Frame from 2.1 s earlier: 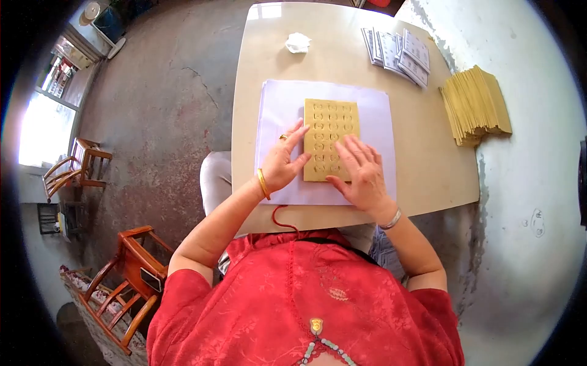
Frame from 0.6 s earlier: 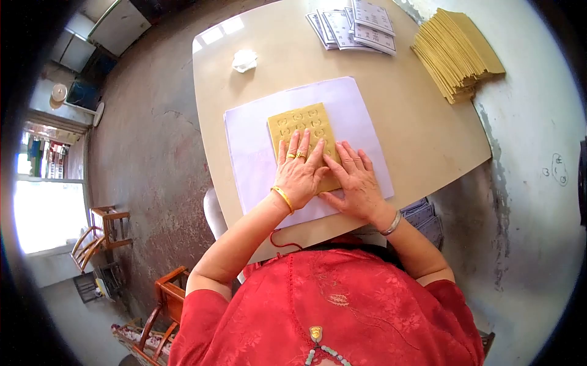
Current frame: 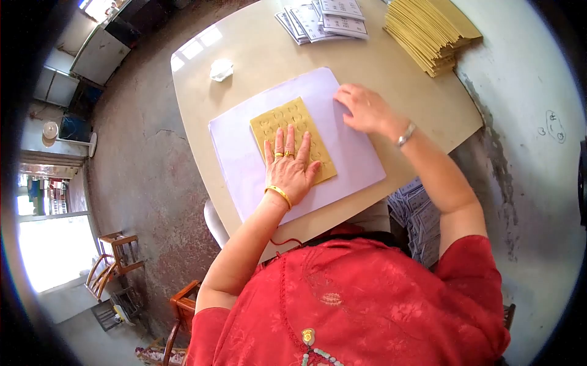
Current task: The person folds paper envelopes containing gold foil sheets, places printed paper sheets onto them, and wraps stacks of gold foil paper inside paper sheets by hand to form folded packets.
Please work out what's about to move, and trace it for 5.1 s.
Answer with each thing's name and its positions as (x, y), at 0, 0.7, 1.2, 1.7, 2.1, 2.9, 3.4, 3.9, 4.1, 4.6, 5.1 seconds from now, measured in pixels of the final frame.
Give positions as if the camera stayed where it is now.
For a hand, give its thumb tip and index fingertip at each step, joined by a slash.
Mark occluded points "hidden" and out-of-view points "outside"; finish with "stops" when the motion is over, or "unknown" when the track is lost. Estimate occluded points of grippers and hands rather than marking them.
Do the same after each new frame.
small stack of gold joss paper: (290, 144) (294, 147) (283, 147) (272, 148) (260, 135) (259, 132) (260, 134) (261, 134) (254, 128) (273, 153) hidden
white printed paper wrapper: (296, 145) (302, 146) (303, 143) (288, 147) (286, 149) (288, 151) (288, 148) (290, 146) (284, 142) (275, 145) (287, 147)
right hand: (347, 114)/(338, 99) (346, 104)/(345, 100) (336, 114)/(348, 87) (298, 138)/(301, 103) (318, 185)/(312, 179) (283, 98)/(281, 70) (331, 176)/(333, 135) (296, 124)/(306, 124) (297, 124)/(313, 128) (306, 120)/(318, 125) (299, 126)/(305, 121)

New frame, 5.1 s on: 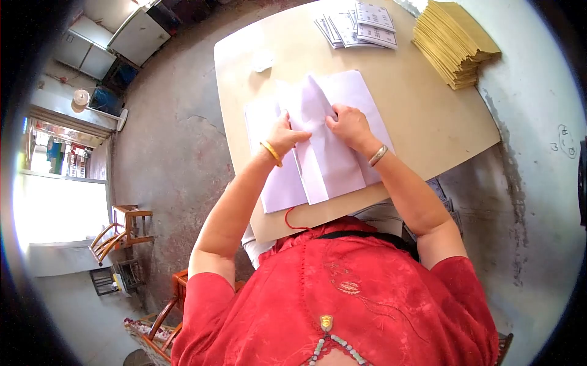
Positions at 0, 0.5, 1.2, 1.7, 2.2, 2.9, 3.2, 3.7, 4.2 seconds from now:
white printed paper wrapper: (314, 140) (315, 142) (312, 138) (321, 141) (314, 141) (310, 125) (301, 114) (281, 104) (283, 148)
left hand: (311, 135)/(300, 113) (316, 150)/(311, 128) (342, 199)/(335, 159) (303, 119)/(285, 94) (324, 220)/(331, 194) (308, 136)/(309, 126) (307, 136)/(305, 126) (276, 125)/(274, 122) (266, 144)/(264, 130)
right hand: (327, 118)/(332, 115) (329, 118)/(334, 117) (319, 126)/(335, 117) (321, 127)/(335, 117) (319, 127)/(335, 117) (317, 123)/(320, 110) (316, 125)/(318, 107) (326, 98)/(320, 54) (333, 167)/(309, 156)

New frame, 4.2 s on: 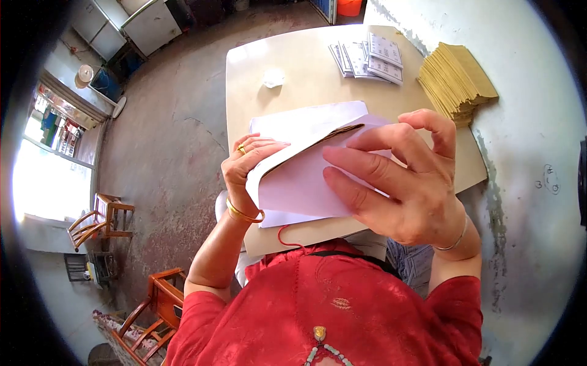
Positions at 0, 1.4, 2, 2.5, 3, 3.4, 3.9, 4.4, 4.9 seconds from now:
small stack of gold joss paper: (338, 132) (308, 154) hidden hidden hidden hidden hidden hidden hidden
white printed paper wrapper: (307, 169) (304, 179) (318, 176) (309, 154) (306, 135) (309, 124) (319, 142) (311, 147) (326, 182)
left hand: (284, 161)/(284, 148) (283, 161)/(285, 152) (290, 164)/(291, 156) (294, 166)/(295, 159) (305, 158)/(306, 149) (299, 157)/(299, 151) (301, 161)/(305, 156) (305, 168)/(305, 158) (317, 188)/(315, 168)
right hand: (357, 192)/(342, 181) (339, 200)/(330, 179) (355, 188)/(330, 163) (339, 159)/(337, 146) (342, 157)/(332, 150) (326, 177)/(316, 158) (319, 184)/(309, 172) (332, 177)/(319, 156) (356, 163)/(325, 147)

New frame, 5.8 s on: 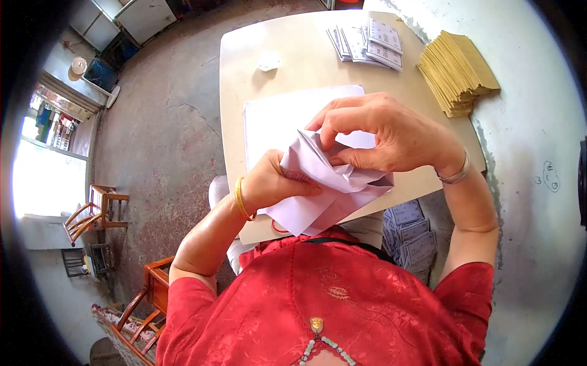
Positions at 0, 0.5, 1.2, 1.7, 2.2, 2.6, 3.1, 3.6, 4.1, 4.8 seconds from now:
white printed paper wrapper: (323, 185) (322, 186) (324, 178) (323, 173) (310, 179) (324, 134) (295, 106) (327, 134) (315, 141) (302, 164)
left hand: (318, 190)/(325, 170) (316, 194)/(320, 181) (317, 183)/(322, 165) (297, 138)/(302, 130) (296, 134)/(299, 134) (300, 116)/(301, 90) (298, 123)/(294, 111) (315, 165)/(316, 158) (280, 154)/(282, 144) (279, 157)/(283, 143)
right hand: (338, 156)/(336, 145) (346, 178)/(328, 172) (355, 164)/(366, 161) (346, 157)/(338, 144) (354, 166)/(347, 153) (359, 113)/(359, 121) (341, 151)/(337, 137) (333, 156)/(328, 146) (409, 134)/(414, 119) (346, 183)/(334, 167)

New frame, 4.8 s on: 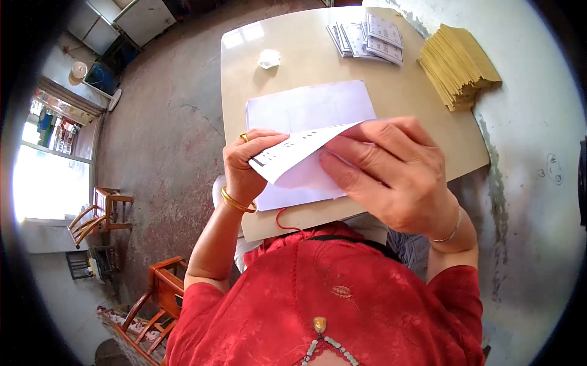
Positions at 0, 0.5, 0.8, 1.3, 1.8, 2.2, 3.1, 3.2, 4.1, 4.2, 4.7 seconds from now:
white printed paper wrapper: (305, 157) (299, 165) (298, 165) (309, 148) (304, 138) (299, 137) (293, 124) (291, 121) (300, 136) (298, 137) (314, 159)
left hand: (282, 152)/(286, 137) (280, 156)/(283, 138) (280, 155)/(282, 139) (279, 149)/(286, 138) (279, 152)/(287, 140) (280, 153)/(288, 141) (287, 148)/(288, 143) (288, 148)/(290, 141) (291, 151)/(293, 143) (292, 153)/(293, 146) (298, 168)/(299, 158)
right hand: (349, 174)/(337, 158) (341, 179)/(332, 158) (343, 180)/(328, 161) (327, 174)/(310, 146) (327, 152)/(329, 143) (335, 150)/(325, 146) (307, 161)/(310, 145) (303, 160)/(301, 140) (323, 148)/(323, 144) (324, 152)/(320, 144) (334, 148)/(324, 136)

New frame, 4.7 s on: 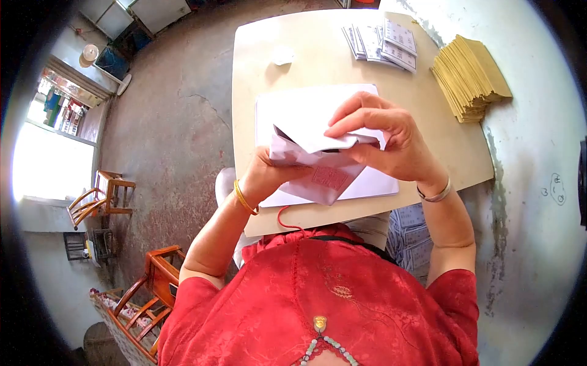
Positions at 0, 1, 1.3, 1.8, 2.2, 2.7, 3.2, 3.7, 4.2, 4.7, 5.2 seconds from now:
white printed paper wrapper: (323, 160) (319, 160) (323, 160) (327, 139) (323, 140) (315, 134) (317, 130) (323, 143) (332, 138) (401, 38) (415, 32)
left hand: (305, 167)/(307, 157) (306, 171)/(310, 156) (302, 157)/(303, 137) (294, 133)/(300, 125) (295, 189)/(309, 175) (331, 210)/(350, 183) (334, 213)/(351, 179) (313, 184)/(317, 155) (307, 177)/(307, 148) (304, 177)/(302, 147) (305, 180)/(308, 156)
right hand: (345, 151)/(336, 138) (353, 145)/(349, 135) (347, 140)/(350, 133) (353, 126)/(345, 115) (351, 178)/(343, 168) (310, 138)/(294, 114) (304, 145)/(294, 113) (358, 137)/(358, 135) (339, 171)/(348, 138) (416, 63)/(419, 47) (447, 71)/(449, 63)

